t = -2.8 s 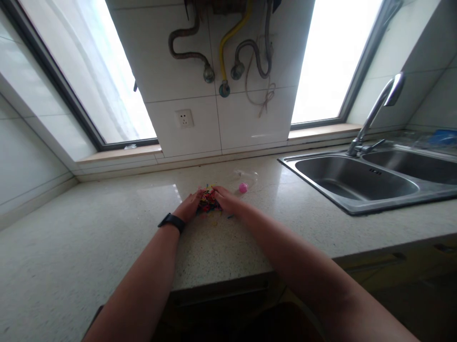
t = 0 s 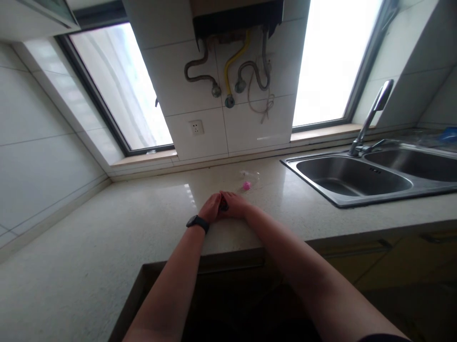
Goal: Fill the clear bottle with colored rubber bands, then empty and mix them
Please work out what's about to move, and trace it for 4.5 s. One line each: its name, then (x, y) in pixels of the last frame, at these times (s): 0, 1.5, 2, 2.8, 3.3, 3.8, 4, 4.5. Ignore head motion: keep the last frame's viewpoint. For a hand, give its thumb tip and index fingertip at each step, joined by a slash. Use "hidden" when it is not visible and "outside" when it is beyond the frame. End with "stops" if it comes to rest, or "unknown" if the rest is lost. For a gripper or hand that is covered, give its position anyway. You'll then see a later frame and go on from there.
pile of colored rubber bands: (224, 204) (223, 198) (220, 198) (221, 195) (221, 193) (223, 194) (222, 194) (225, 199)
right hand: (219, 217)/(219, 192) (221, 197)/(219, 196) (219, 195)/(222, 197) (223, 190)/(224, 190) (228, 195)/(222, 187) (225, 190)/(223, 187) (224, 186)/(225, 188) (228, 181)/(223, 183)

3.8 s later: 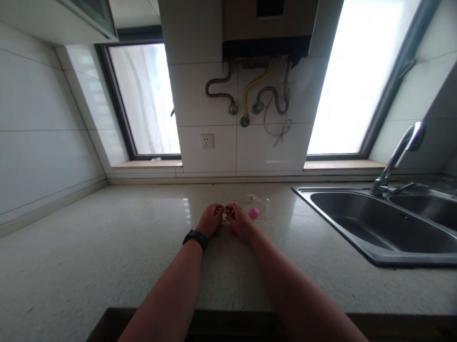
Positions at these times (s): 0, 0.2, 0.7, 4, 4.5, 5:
pile of colored rubber bands: (225, 219) (225, 219) (227, 227) (227, 229) (228, 241) (228, 221)
left hand: (223, 209)/(224, 209) (221, 206)/(224, 208) (214, 200)/(225, 203) (213, 198)/(223, 194) unknown
right hand: (228, 215)/(227, 211) (228, 210)/(229, 213) (234, 205)/(228, 206) (239, 198)/(232, 193) (227, 205)/(219, 210) (237, 198)/(223, 195)

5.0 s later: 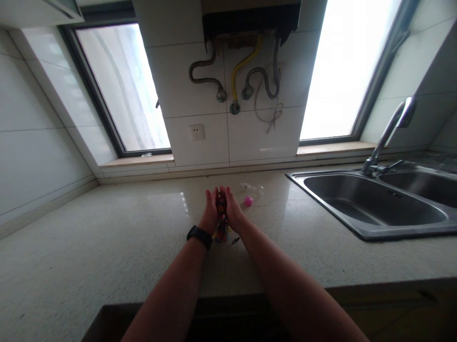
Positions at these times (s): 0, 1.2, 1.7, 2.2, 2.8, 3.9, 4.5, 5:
right hand: (229, 187)/(215, 186) (219, 227)/(219, 203) (226, 206)/(227, 202) (229, 195)/(229, 197) (231, 192)/(228, 195) (219, 229)/(217, 206) (223, 201)/(222, 201) (235, 186)/(230, 185)

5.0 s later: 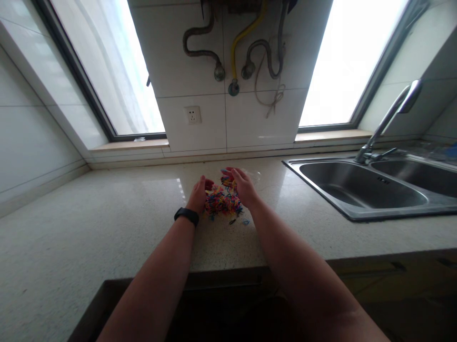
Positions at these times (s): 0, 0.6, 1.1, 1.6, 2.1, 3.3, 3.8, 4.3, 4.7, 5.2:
left hand: (202, 175)/(213, 185) (203, 176)/(213, 186) (206, 177)/(214, 187) (205, 176)/(215, 183) (203, 175)/(212, 180) (209, 188)/(214, 178) (217, 189)/(218, 188) (215, 181)/(222, 187) (212, 178)/(218, 181) (213, 180)/(219, 181)
right hand: (232, 170)/(227, 169) (234, 169)/(225, 171) (223, 181)/(221, 180) (222, 181)/(220, 181) (222, 183)/(219, 183) (228, 208)/(227, 188) unknown

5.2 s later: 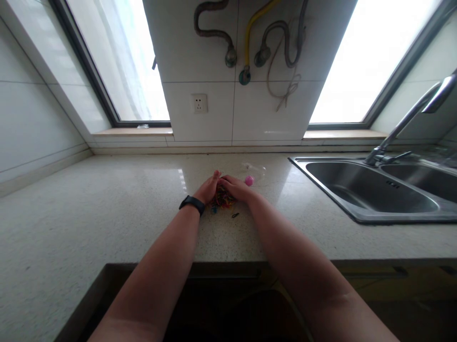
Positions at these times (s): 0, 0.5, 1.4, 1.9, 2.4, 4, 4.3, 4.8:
left hand: (218, 172)/(223, 174) (219, 172)/(229, 177) (224, 181)/(227, 182) unknown
right hand: (219, 180)/(217, 182) (228, 172)/(222, 177) (228, 172)/(222, 176) (216, 179)/(211, 175) (214, 187)/(207, 186) (224, 209)/(216, 185) (219, 207)/(213, 181) (217, 217)/(213, 183)

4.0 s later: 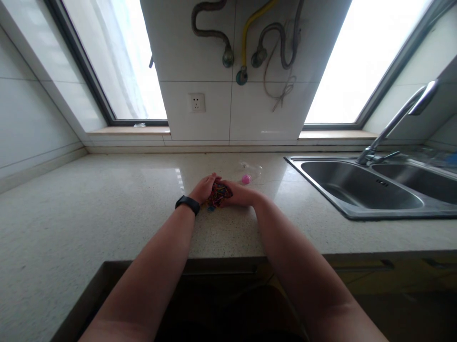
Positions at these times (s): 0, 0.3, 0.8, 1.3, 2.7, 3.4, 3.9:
left hand: (215, 173)/(222, 179) (212, 169)/(222, 177) (207, 167)/(221, 176) (202, 165)/(219, 173) (203, 166)/(216, 171) (206, 214)/(204, 183) (216, 211)/(212, 182)
right hand: (222, 207)/(213, 184) (216, 205)/(211, 180) (215, 215)/(210, 182) unknown

